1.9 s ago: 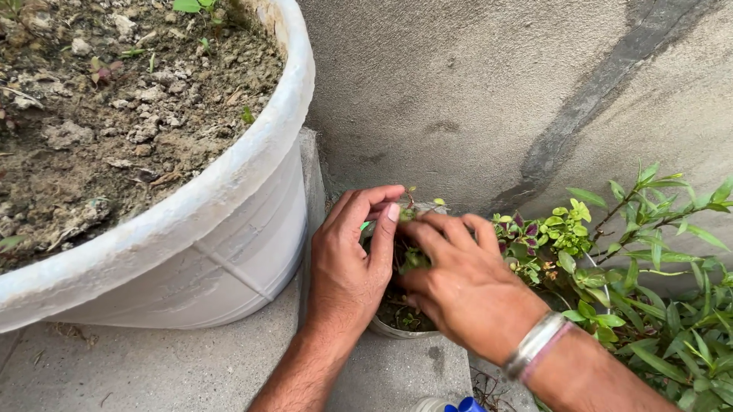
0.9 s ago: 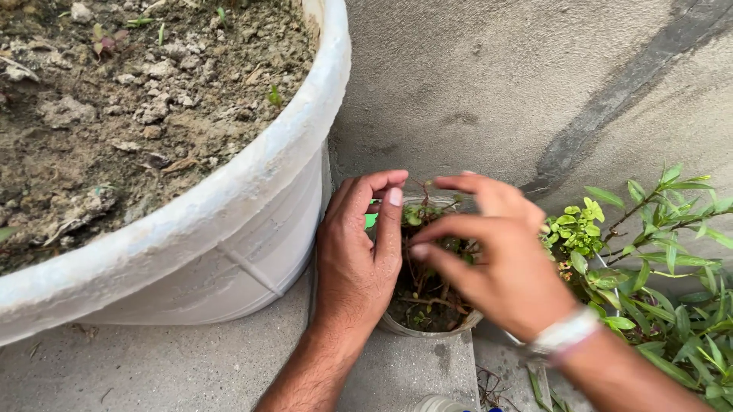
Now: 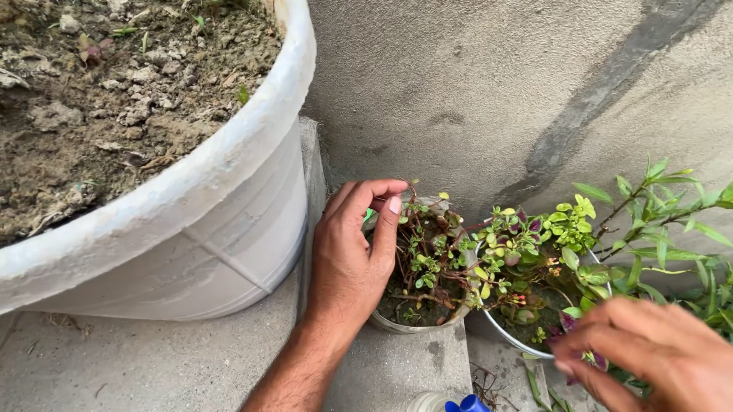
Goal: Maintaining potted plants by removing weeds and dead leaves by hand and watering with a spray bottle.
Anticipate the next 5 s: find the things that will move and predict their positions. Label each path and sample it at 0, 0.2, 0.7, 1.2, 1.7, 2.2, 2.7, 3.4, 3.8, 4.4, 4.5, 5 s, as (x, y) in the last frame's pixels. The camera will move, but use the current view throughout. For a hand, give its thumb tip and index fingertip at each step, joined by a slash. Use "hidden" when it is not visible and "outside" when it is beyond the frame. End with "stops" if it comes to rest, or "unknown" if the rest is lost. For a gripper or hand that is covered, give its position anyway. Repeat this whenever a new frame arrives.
right hand: (561, 366)/(553, 345) (486, 329)/(474, 310) (415, 292)/(404, 286) (420, 294)/(409, 280) (477, 325)/(476, 310) (580, 387)/(582, 373) (572, 379)/(575, 369) (502, 348)/(504, 324) (434, 319)/(427, 315) (423, 294)/(408, 270) (424, 301)/(410, 272) (419, 302)/(407, 272)

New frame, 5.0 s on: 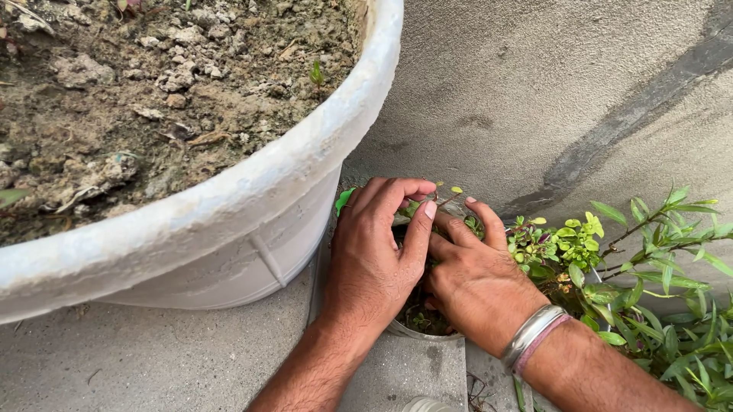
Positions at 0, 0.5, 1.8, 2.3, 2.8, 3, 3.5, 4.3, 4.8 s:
spray bottle with blue and yellow trigger head: (428, 405) (428, 405) (428, 405) (428, 405) (428, 405) (428, 405) (428, 405) (428, 405) (536, 391)
left hand: (428, 206)/(426, 188) (427, 208)/(425, 189) (426, 210)/(425, 194) (425, 212)/(422, 196) (427, 209)/(425, 193) (426, 210)/(423, 195) (432, 210)/(429, 196) (478, 263)/(474, 233) (455, 261)/(449, 242)
right hand: (431, 307)/(420, 275) (425, 299)/(411, 258) (429, 285)/(406, 243) (416, 302)/(409, 245) (464, 325)/(469, 310) (544, 370)/(548, 361) (548, 386)/(542, 378) (496, 391)/(477, 344) (499, 387)/(490, 348)

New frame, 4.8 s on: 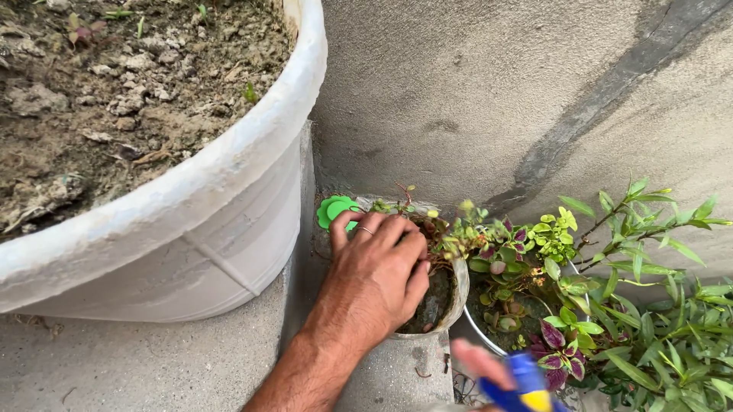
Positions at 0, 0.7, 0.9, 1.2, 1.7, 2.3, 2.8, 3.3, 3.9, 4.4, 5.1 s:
spray bottle with blue and yellow trigger head: (525, 391) (578, 384) (565, 390) (604, 393) (625, 371) (593, 389) (590, 394) (463, 389) (435, 389) (431, 376) (431, 376)
left hand: (426, 267)/(420, 250) (444, 304)/(446, 262) (439, 298)/(431, 248) (419, 259)/(412, 228) (423, 252)/(414, 227) (431, 250)/(416, 226) (439, 241)/(418, 209) (396, 234)/(388, 196) (412, 272)/(422, 243) (410, 273)/(420, 252) (401, 272)/(418, 255)
right hand: (489, 389)/(480, 350) (566, 409)/(540, 345) (576, 396)/(550, 371) (619, 398)/(589, 356) (603, 407)/(590, 354) outside/(539, 351) (551, 394)/(508, 371) (415, 392)/(399, 357) (437, 401)/(434, 362) (525, 403)/(499, 358) (446, 244)/(439, 212)

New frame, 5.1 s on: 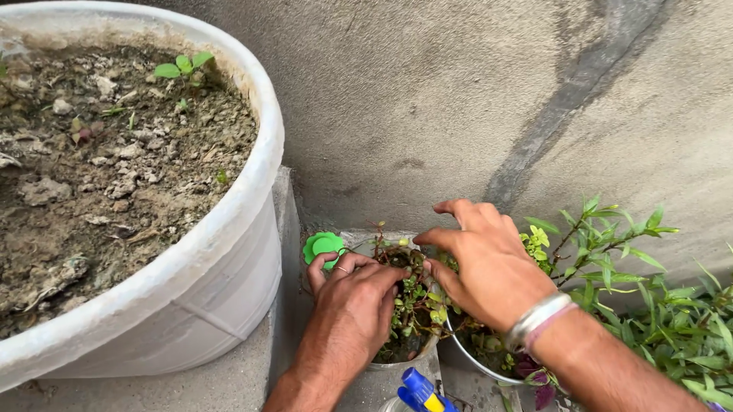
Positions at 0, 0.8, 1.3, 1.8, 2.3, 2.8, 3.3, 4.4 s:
left hand: (390, 295)/(405, 277) (393, 288)/(391, 273) (402, 284)/(387, 256) (399, 282)/(389, 272) (404, 281)/(394, 271) (411, 287)/(404, 275) (411, 289)/(402, 275) (407, 284)/(400, 278)
right hand: (428, 265)/(419, 236) (413, 270)/(405, 254) (413, 278)/(408, 262) (415, 275)/(406, 260) (417, 271)/(413, 259) (426, 275)/(424, 264) (423, 276)/(422, 264) (420, 266)/(422, 258)

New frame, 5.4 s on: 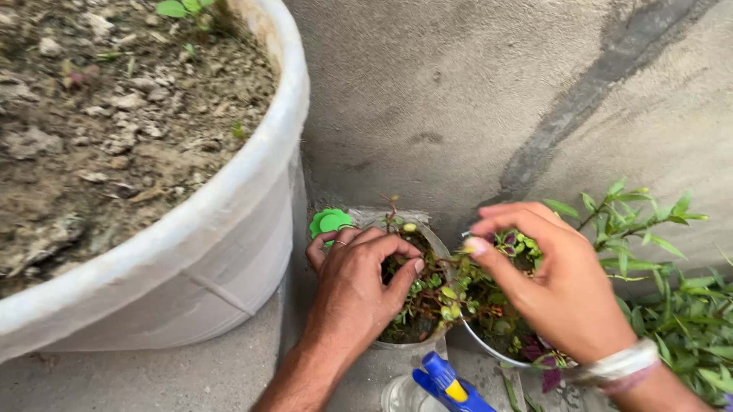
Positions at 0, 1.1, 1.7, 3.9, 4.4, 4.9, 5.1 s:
right hand: (475, 247)/(476, 231) (429, 261)/(434, 246) (428, 254)/(427, 252) unknown

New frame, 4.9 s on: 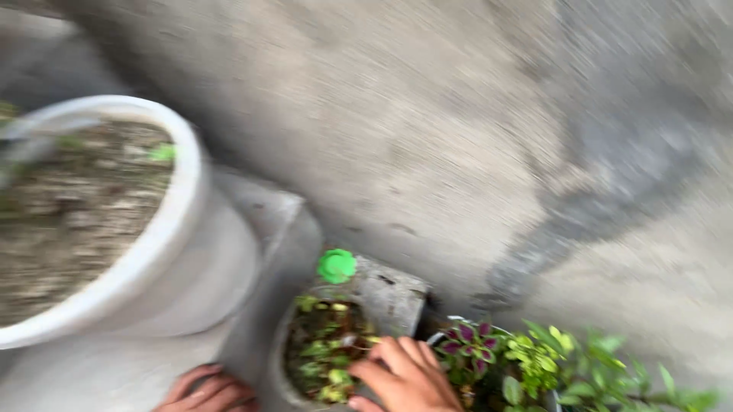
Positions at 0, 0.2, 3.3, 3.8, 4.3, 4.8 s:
left hand: (236, 404)/(246, 395) outside/(248, 399) (361, 355)/(349, 281) (349, 306)/(348, 293) (373, 363)/(343, 283) (387, 304)/(380, 288)

